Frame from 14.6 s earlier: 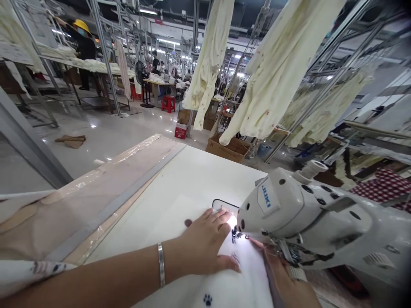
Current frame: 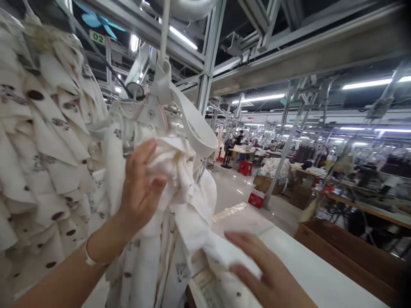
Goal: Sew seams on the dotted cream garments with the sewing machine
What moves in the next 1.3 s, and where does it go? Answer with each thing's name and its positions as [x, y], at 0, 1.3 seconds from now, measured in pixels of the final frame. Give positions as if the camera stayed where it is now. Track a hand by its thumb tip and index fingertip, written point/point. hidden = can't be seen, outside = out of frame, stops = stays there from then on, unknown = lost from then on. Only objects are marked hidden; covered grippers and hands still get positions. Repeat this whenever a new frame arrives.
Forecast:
dotted cream garment: [215, 257] outside
left hand: [169, 181]/[162, 150] outside

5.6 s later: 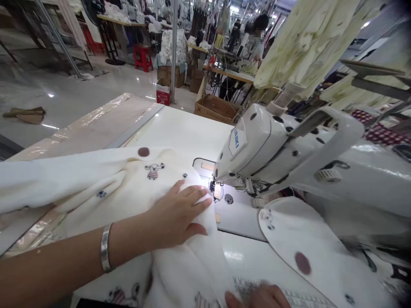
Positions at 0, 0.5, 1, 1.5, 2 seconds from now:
dotted cream garment: [145, 210] [144, 198] [142, 210] [141, 212] [150, 197]
left hand: [207, 228]/[211, 203] [208, 221]/[214, 197] [210, 234]/[211, 211] [214, 268]/[212, 228] [199, 222]/[204, 194]

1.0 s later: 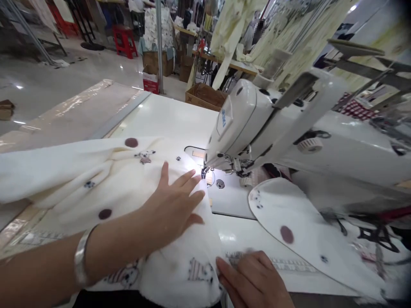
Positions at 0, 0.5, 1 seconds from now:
dotted cream garment: [132, 201] [131, 203] [140, 187]
left hand: [203, 218]/[203, 197] [207, 248]/[204, 213] [191, 208]/[196, 181]

